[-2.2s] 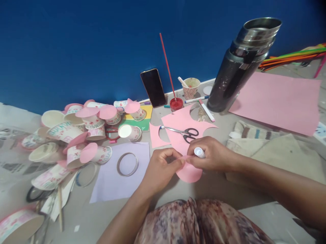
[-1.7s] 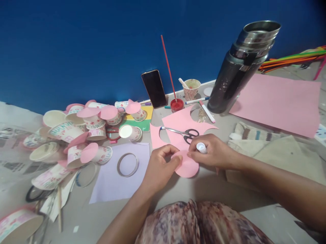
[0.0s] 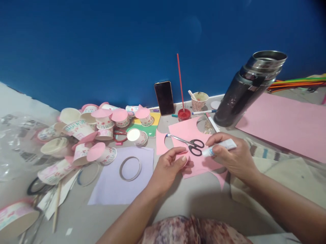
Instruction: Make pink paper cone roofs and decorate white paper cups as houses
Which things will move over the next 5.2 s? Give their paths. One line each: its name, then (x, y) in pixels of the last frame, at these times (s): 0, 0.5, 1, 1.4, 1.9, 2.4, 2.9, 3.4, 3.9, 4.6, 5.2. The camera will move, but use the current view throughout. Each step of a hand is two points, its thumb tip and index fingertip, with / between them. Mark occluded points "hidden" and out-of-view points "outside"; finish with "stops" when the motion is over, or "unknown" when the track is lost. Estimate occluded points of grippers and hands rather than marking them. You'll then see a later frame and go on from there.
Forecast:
pink paper cone: (182, 159) (183, 164) (183, 164) (185, 163) (188, 163) (190, 163) (191, 162) (193, 163) (199, 168) (212, 180) (216, 183)
white glue tube: (220, 148) (201, 156) (199, 158) (198, 157) (198, 154) (200, 152) (201, 152) (203, 151) (204, 150) (206, 133) (210, 148)
left hand: (190, 156)/(187, 151) (192, 159)/(188, 151) (193, 166)/(189, 152) (192, 165)/(194, 151) (193, 166)/(191, 150) (192, 164)/(188, 148) (195, 169)/(189, 146) (198, 173)/(191, 149) (202, 174)/(197, 153) (206, 180)/(204, 165) (202, 180)/(198, 186)
right hand: (207, 145)/(208, 147) (198, 158)/(195, 153) (195, 160)/(192, 156) (195, 158)/(193, 155) (196, 156)/(196, 150) (197, 154)/(197, 149) (198, 153)/(199, 148) (198, 151)/(199, 148) (198, 150)/(199, 147) (206, 140)/(203, 134) (207, 156)/(215, 158)

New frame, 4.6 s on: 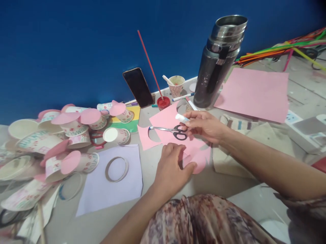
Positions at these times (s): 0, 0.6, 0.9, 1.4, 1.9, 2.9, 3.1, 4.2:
pink paper cone: (195, 161) (200, 163) (179, 145) (167, 142) (166, 143) (173, 150) (175, 151) (174, 153)
white glue tube: (183, 119) (190, 132) (190, 124) (183, 127) (183, 132) (179, 123) (179, 129) (181, 136)
left hand: (190, 162)/(187, 149) (187, 164)/(183, 170) (168, 149)/(166, 156) (160, 147)/(155, 153) (160, 150)/(156, 153) (165, 153)/(158, 155) (166, 155)/(159, 156) (169, 147)/(162, 149)
right hand: (183, 125)/(181, 120) (189, 141)/(195, 140) (182, 132)/(185, 135) (182, 128)/(176, 126) (180, 133)/(176, 132) (177, 126)/(179, 130) (175, 132)/(178, 136) (177, 141)/(173, 138)

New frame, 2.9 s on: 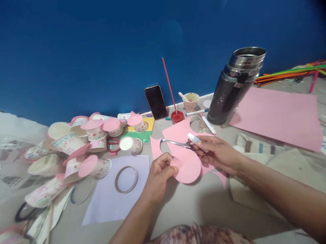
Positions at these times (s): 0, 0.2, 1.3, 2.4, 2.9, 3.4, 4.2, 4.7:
pink paper cone: (186, 167) (189, 168) (187, 170) (190, 178) (187, 170) (187, 169) (186, 174) (189, 178)
white glue tube: (195, 139) (194, 145) (195, 153) (193, 157) (195, 152) (196, 152) (197, 147) (199, 160)
left hand: (178, 169)/(171, 170) (179, 171)/(172, 171) (183, 163)/(175, 164) (186, 168)/(182, 163) (186, 166)/(179, 161) (187, 165)/(180, 160) (184, 167)/(178, 163) (185, 169)/(181, 164)
right hand: (193, 142)/(193, 146) (190, 148)/(192, 152) (191, 158)/(187, 154) (191, 161)/(185, 158) (191, 157)/(187, 153) (191, 157)/(188, 153) (190, 151)/(192, 153) (187, 165)/(193, 169)

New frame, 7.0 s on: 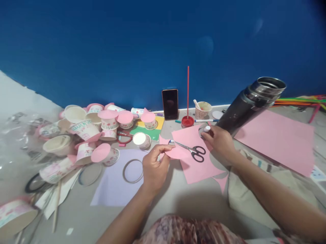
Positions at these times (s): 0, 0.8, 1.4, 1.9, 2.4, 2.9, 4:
pink paper cone: (177, 150) (184, 158) (181, 155) (179, 163) (182, 165) (186, 171) (182, 203)
decorated white paper cup: (142, 141) (142, 141) (142, 141) (142, 141) (142, 141) (142, 141) (172, 155)
black-handled scissors: (191, 150) (191, 150) (191, 150) (190, 149) (192, 147) (195, 142) (195, 142)
left hand: (167, 153)/(171, 150) (171, 152)/(171, 149) (180, 157)/(177, 157) (178, 160)/(181, 156) (177, 161)/(182, 157) (183, 168)/(185, 166) (160, 149)/(162, 147)
right hand: (203, 133)/(205, 135) (198, 153)/(192, 156) (192, 158)/(189, 162) (193, 157)/(194, 157) (197, 150)/(201, 153) (191, 153)/(190, 156) (194, 155)/(193, 158)

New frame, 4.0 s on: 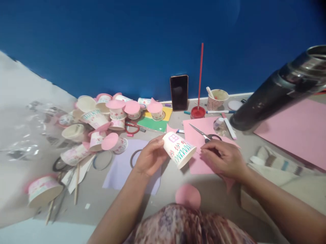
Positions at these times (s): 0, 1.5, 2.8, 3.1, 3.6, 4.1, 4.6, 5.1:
decorated white paper cup: (179, 149) (186, 138) hidden (182, 135) (179, 140) (188, 148) (191, 147) (184, 142)
left hand: (166, 142)/(168, 139) (181, 147)/(180, 153) unknown
right hand: (204, 150)/(202, 153) (251, 231)/(233, 222) (215, 151)/(211, 149) (210, 142)/(205, 145) (212, 141)/(212, 143) (204, 150)/(199, 134) (205, 143)/(203, 141) (216, 125)/(216, 125)

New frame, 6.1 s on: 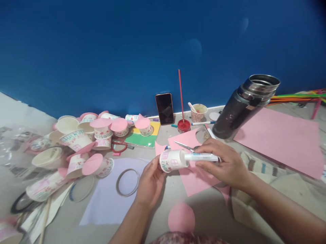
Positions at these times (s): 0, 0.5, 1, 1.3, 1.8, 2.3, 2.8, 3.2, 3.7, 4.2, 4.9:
white glue tube: (202, 157) (205, 157) (207, 160) (209, 154) (203, 163) (204, 163) (204, 164) (208, 161) (213, 164) (213, 152) (209, 156)
decorated white paper cup: (173, 161) (180, 167) (179, 168) (179, 168) (175, 160) (176, 162) (175, 163) (181, 168) (183, 169) (186, 172) (177, 163)
left hand: (158, 156)/(167, 154) (168, 161)/(173, 161) (168, 163)/(174, 161) (165, 161)/(172, 157) (164, 157)/(170, 152) (167, 160)/(172, 153) (165, 158)/(167, 158) (170, 166)/(177, 160) (173, 166)/(180, 160) (173, 167)/(180, 161) (164, 162)/(169, 157)
right hand: (196, 158)/(195, 155) (198, 159)/(199, 158) (203, 160)/(202, 161) (203, 156)/(204, 157) (199, 163)/(198, 163) (197, 164)/(199, 162) (197, 166)/(198, 164) (201, 164)/(200, 162) (207, 167)/(205, 164) (207, 157)/(207, 155) (203, 161)/(202, 156)

